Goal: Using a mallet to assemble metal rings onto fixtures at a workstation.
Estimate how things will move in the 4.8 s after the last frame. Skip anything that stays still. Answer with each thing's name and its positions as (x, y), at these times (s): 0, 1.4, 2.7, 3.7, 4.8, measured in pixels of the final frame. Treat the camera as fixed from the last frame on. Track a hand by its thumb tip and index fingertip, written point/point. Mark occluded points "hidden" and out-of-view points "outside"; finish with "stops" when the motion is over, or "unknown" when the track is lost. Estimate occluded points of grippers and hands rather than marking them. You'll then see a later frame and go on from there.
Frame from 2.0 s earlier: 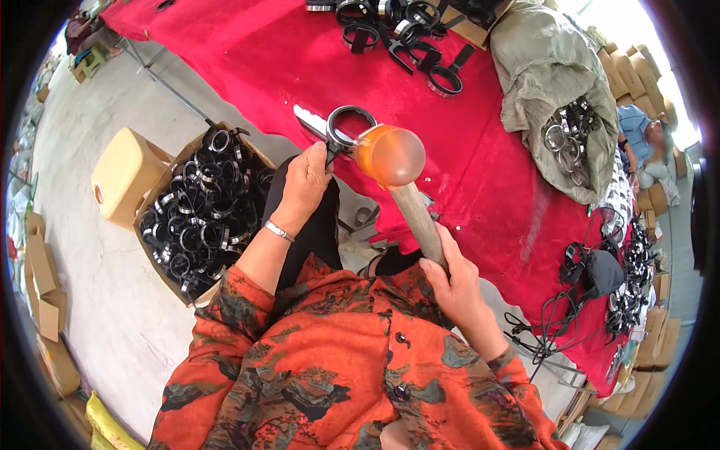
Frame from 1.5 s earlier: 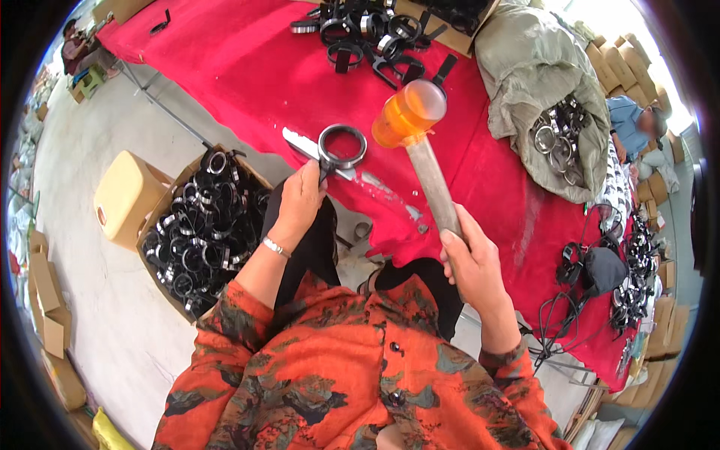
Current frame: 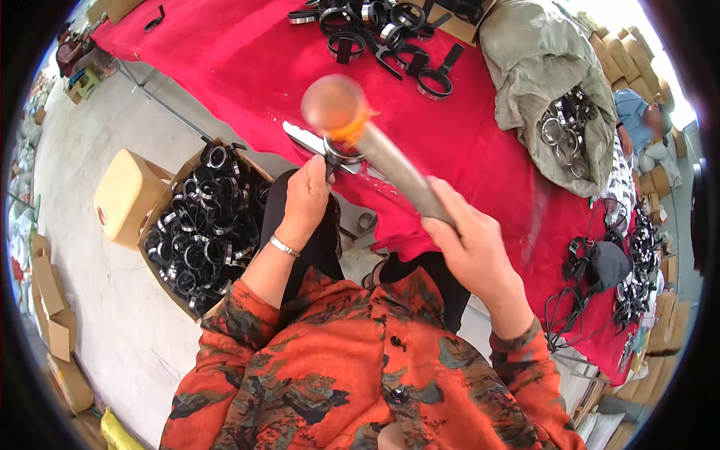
orange-headed mallet with wooden handle: (374, 146) (458, 174) (400, 190) (410, 119) (422, 169)
black handled frame with metal ring: (412, 57) (408, 36) (341, 137) (343, 147) (339, 141)
left hand: (317, 158)/(328, 181) (421, 65)/(423, 54) (313, 163)/(320, 185) (315, 171)/(320, 193) (311, 169)/(320, 192)
right hand: (429, 228)/(432, 185) (477, 247)/(477, 229) (442, 261)/(449, 224) (446, 171)/(443, 162) (450, 243)/(448, 221)

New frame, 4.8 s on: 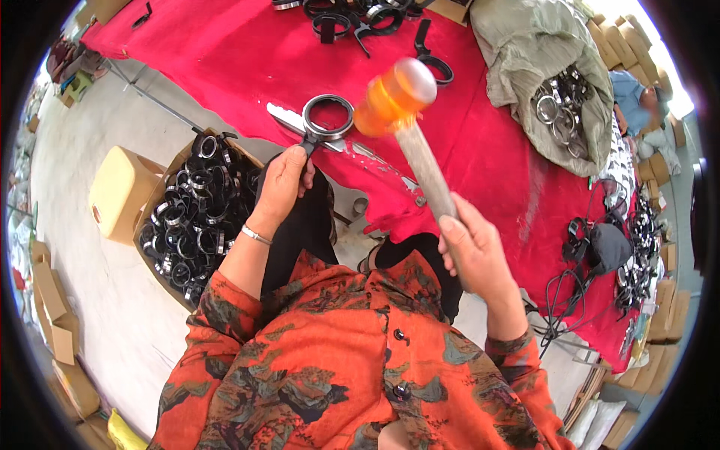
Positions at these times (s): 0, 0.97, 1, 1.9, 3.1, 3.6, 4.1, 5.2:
orange-headed mallet with wooden handle: (414, 144) (324, 112) (322, 127) (428, 130) (454, 162) (451, 159) (403, 132) (390, 57)
black handled frame with metal ring: (327, 118) (321, 126) (337, 113) (307, 119) hidden hidden hidden hidden
black handled frame with metal ring: (436, 70) (436, 70) (436, 70) (436, 70) (431, 66) (380, 85) (315, 112) (323, 117)
left hand: (300, 148)/(309, 172) (307, 144)/(314, 169) (308, 143)/(315, 168) (287, 154)/(298, 171) (407, 61)/(414, 54) (352, 114)/(341, 99) (294, 130)/(298, 150) (298, 148)/(303, 166)
right hand: (444, 220)/(442, 199) (393, 196)/(397, 152) (389, 195)/(392, 155) (460, 192)/(454, 174) (486, 227)/(482, 213) (477, 229)/(478, 212) (439, 223)/(439, 194) (422, 126)/(416, 109)

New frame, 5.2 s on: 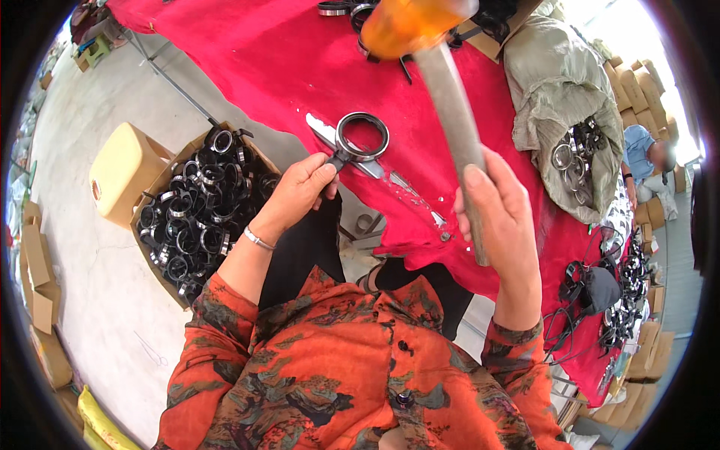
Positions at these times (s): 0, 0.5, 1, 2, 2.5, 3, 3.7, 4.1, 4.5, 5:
orange-headed mallet with wooden handle: (448, 96) (437, 94) (440, 145) (437, 143) (375, 107) (459, 157) (471, 177) (454, 179) (451, 181) (448, 191)
black handled frame with metal ring: (361, 136) (365, 135) (365, 132) (360, 129) (362, 125) (362, 128) (185, 167) hidden hidden hidden
black handled frame with metal ring: (384, 42) (384, 42) (384, 42) (384, 42) (384, 42) (384, 42) (384, 42) (389, 42) (387, 96) (352, 125)
left hand: (333, 164)/(333, 182) (332, 164)/(332, 178) (336, 160)/(337, 176) (335, 159)/(337, 176) (342, 156)/(340, 176) (342, 159)/(342, 177) (183, 173)/(181, 171) (385, 50)/(382, 28) (354, 108)/(352, 108) (325, 162)/(331, 177)
right hand: (470, 170)/(461, 150) (456, 182)/(462, 160) (452, 214)/(450, 203) (450, 244)/(455, 209) (415, 172)/(426, 145) (479, 217)/(467, 209) (491, 240)/(484, 230) (478, 250)/(472, 234) (476, 253)/(472, 236) (452, 261)/(452, 239)

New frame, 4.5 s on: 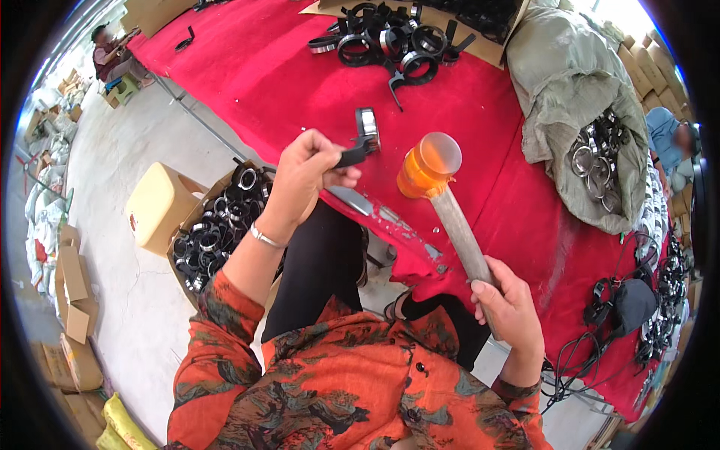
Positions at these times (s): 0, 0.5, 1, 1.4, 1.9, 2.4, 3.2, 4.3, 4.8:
orange-headed mallet with wooden handle: (448, 208) (442, 221) (432, 224) (376, 194) (414, 152) (434, 164) (428, 184) (419, 142) (468, 193)
black handled frame with metal ring: (367, 130) (340, 164) (361, 169) (364, 178) (363, 179) (357, 174) (351, 172) (366, 172) (281, 182)
left hand: (333, 149)/(332, 150) (318, 202)/(329, 216) (336, 204)/(343, 220) (342, 205)/(348, 222) (339, 207)/(345, 224) (329, 202)/(337, 220) (328, 201)/(336, 220) (344, 203)/(349, 220) (272, 217)/(283, 225)
right hand: (476, 284)/(476, 264) (447, 294)/(451, 269) (434, 294)/(444, 289) (407, 274)/(431, 260) (429, 208)/(448, 221) (451, 216)/(457, 234) (438, 272)/(450, 282) (441, 203)/(453, 215) (482, 256)/(485, 264)

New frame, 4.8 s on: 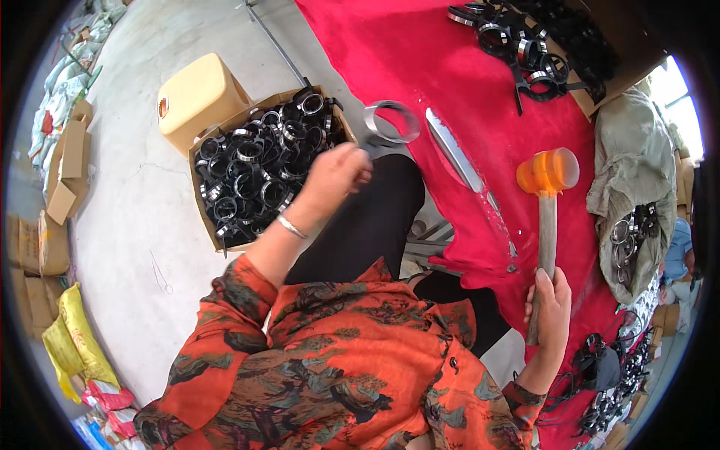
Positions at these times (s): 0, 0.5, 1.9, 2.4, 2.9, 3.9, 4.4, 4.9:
orange-headed mallet with wooden handle: (548, 214) (543, 212) (574, 217) (531, 221) (493, 178) (558, 134) (539, 181) (532, 195)
black handled frame with metal ring: (390, 123) (308, 130) hidden hidden hidden hidden hidden hidden
black handled frame with metal ring: (542, 87) (542, 87) (488, 146) (478, 144) (459, 157) (473, 144) (476, 143) (468, 144)
left hand: (361, 153)/(366, 166) (319, 137)/(318, 143) (446, 171)/(440, 175) (436, 163)/(425, 182) (434, 164)/(428, 182) (434, 158)/(423, 176) stops
right hand: (540, 270)/(536, 278) (538, 267)/(533, 279) (544, 292)/(536, 281) (517, 295)/(515, 299) (503, 267)/(514, 261) (542, 205)/(538, 225) (535, 229)/(519, 246) (530, 259)/(513, 271)

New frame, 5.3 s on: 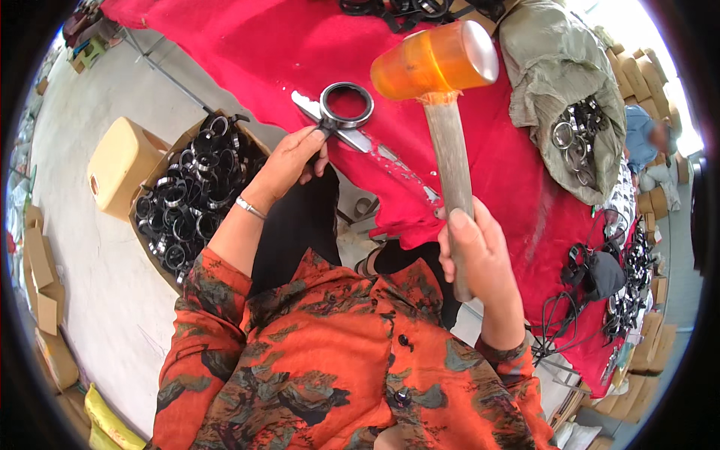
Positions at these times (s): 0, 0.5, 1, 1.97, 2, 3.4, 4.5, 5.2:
orange-headed mallet with wooden handle: (446, 129) (343, 136) (409, 93) (451, 142) (452, 143) (439, 168) (437, 126) (400, 94)
black handled frame with metal ring: outside outside outside outside outside (346, 32) (350, 111) (350, 111)
left hand: (319, 131)/(321, 153) (332, 134)/(329, 159) (328, 145)/(325, 163) (277, 52)/(278, 50) (310, 35)/(307, 31) (367, 68)/(355, 65) (324, 141)/(325, 162) (330, 141)/(330, 161)
right hand: (448, 213)/(443, 227) (388, 190)/(412, 180) (435, 138)/(443, 157) (469, 200)/(473, 213) (468, 201)/(472, 214) (461, 233)/(460, 226) (453, 233)/(454, 207) (429, 146)/(433, 162)

